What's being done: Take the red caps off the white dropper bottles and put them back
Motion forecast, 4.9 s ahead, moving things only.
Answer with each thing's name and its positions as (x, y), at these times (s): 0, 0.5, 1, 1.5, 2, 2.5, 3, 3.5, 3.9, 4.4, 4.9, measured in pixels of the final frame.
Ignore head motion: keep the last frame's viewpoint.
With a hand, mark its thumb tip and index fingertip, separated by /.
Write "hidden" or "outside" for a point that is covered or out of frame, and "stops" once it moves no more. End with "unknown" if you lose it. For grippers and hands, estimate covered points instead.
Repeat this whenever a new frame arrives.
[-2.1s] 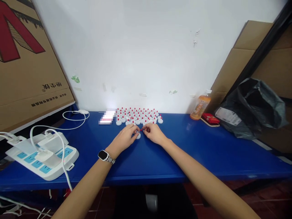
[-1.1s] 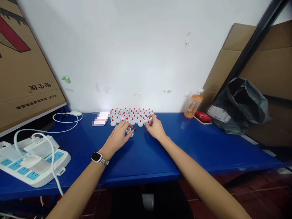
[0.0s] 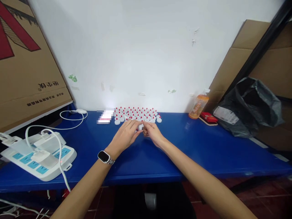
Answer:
white dropper bottle: (141, 127) (132, 121) (137, 126) (141, 133) stops
white dropper bottle: hidden hidden hidden (142, 123) (142, 123) (142, 123) (136, 124) (138, 124) (131, 121) (130, 121) (139, 122)
small red cap: (147, 122) (151, 119) (145, 124) (139, 129) (139, 129) (139, 129) hidden hidden hidden hidden hidden
left hand: (142, 131)/(144, 125) (133, 117)/(136, 125) (140, 129)/(138, 124) (132, 122)/(133, 120) (133, 124)/(133, 125) (134, 124)/(134, 125) (139, 128)/(140, 122) (139, 128)/(140, 122) (131, 118)/(134, 122) (133, 123)/(132, 117) (139, 128)/(139, 119)
right hand: (142, 120)/(147, 130) (153, 114)/(151, 124) (142, 123)/(141, 125) (142, 130)/(141, 132) (139, 124)/(138, 126) (142, 121)/(142, 120) (140, 119)/(141, 121) (140, 117)/(143, 127) (146, 113)/(148, 123) (138, 120)/(137, 125) (142, 120)/(141, 122)

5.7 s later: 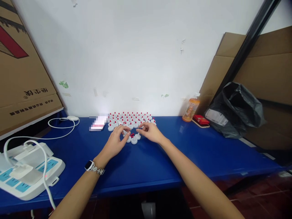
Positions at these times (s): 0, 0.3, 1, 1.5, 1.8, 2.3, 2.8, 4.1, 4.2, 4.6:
white dropper bottle: hidden hidden (141, 125) (136, 124) (129, 126) (121, 124) (130, 126) (139, 133) stops
white dropper bottle: hidden hidden hidden hidden hidden hidden hidden (129, 124) (128, 126) (120, 124)
left hand: (130, 133)/(131, 131) (130, 133)/(130, 132) (132, 123)/(133, 122) (128, 126)/(129, 122) (133, 129)/(133, 124) (126, 126)/(126, 121) (133, 130)/(133, 120) (130, 129)/(129, 121) (131, 130)/(131, 123) (127, 128)/(127, 120)
right hand: (138, 130)/(139, 130) (140, 133)/(139, 133) (141, 122)/(140, 121) (138, 121)/(139, 122) (132, 123)/(135, 125) (136, 120)/(140, 129) (132, 123)/(133, 125) (133, 119)/(135, 121) (132, 122)/(134, 124) (137, 118)/(141, 126)

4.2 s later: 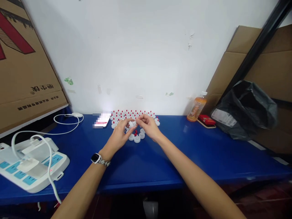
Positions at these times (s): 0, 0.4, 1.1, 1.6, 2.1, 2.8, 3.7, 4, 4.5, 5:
white dropper bottle: (132, 124) (124, 121) (139, 121) (141, 127) (139, 128) (139, 128) hidden hidden hidden hidden
left hand: (135, 128)/(134, 121) (131, 125)/(131, 118) (134, 128)/(131, 122) (131, 128)/(131, 127) (131, 127)/(131, 127) (127, 125)/(128, 123) (130, 127)/(130, 121) (131, 128)/(131, 122) (123, 127)/(124, 127) (123, 127)/(124, 127)
right hand: (136, 120)/(138, 122) (141, 116)/(145, 124) (140, 120)/(140, 121) (142, 124)/(139, 125) (140, 125)/(138, 126) (134, 118)/(134, 119) (134, 124)/(138, 129) (132, 121)/(132, 123) (135, 124)/(134, 125) (127, 123)/(129, 124)

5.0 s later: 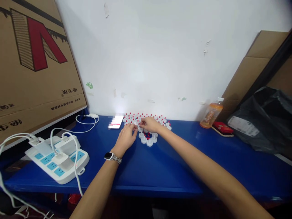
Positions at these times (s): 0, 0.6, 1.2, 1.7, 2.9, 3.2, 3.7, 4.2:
left hand: (137, 130)/(137, 129) (145, 129)/(145, 123) (143, 129)/(140, 122) (137, 125)/(135, 121) (140, 128)/(139, 122) (145, 130)/(145, 125) (145, 130)/(146, 124) (141, 128)/(141, 122)
right hand: (140, 126)/(141, 126) (145, 122)/(149, 128) (148, 126)/(153, 129) (143, 123)/(142, 124) (143, 120)/(144, 122) (147, 122)/(150, 128) (146, 122)/(151, 128) (147, 126)/(152, 130)

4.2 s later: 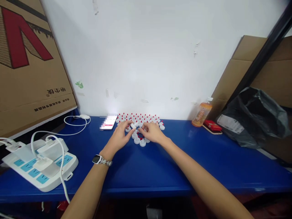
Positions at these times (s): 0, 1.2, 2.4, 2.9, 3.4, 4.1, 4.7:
white dropper bottle: hidden hidden (136, 126) (134, 127) (130, 126) (131, 131) hidden
left hand: (134, 129)/(134, 123) (122, 127)/(123, 126) (138, 130)/(139, 124) (136, 130)/(135, 125) (133, 129)/(132, 122) (118, 126)/(121, 123) (129, 126)/(130, 120)
right hand: (140, 126)/(145, 130) (131, 123)/(132, 123) (139, 121)/(144, 129) (141, 127)/(146, 130) (132, 122)/(133, 123) (132, 125)/(130, 123) (133, 125)/(133, 124)

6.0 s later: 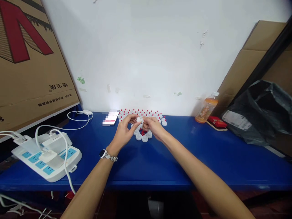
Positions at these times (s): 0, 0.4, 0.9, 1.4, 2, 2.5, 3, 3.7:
white dropper bottle: (140, 120) (136, 118) (141, 120) (147, 124) hidden hidden hidden hidden
white dropper bottle: hidden hidden hidden hidden hidden hidden (157, 125) (153, 120)
left hand: (141, 123)/(139, 118) (136, 120)/(135, 116) (136, 121)/(136, 118) (134, 123)/(132, 124) (133, 127)/(133, 128) (134, 126)/(134, 127) (133, 124)/(134, 123) (150, 123)/(149, 117)
right hand: (141, 116)/(149, 125) (143, 120)/(150, 126) (143, 118)/(144, 119) (146, 118)/(145, 118) (152, 120)/(151, 120) (151, 124)/(150, 125) (158, 120)/(157, 119) (153, 121)/(155, 120)

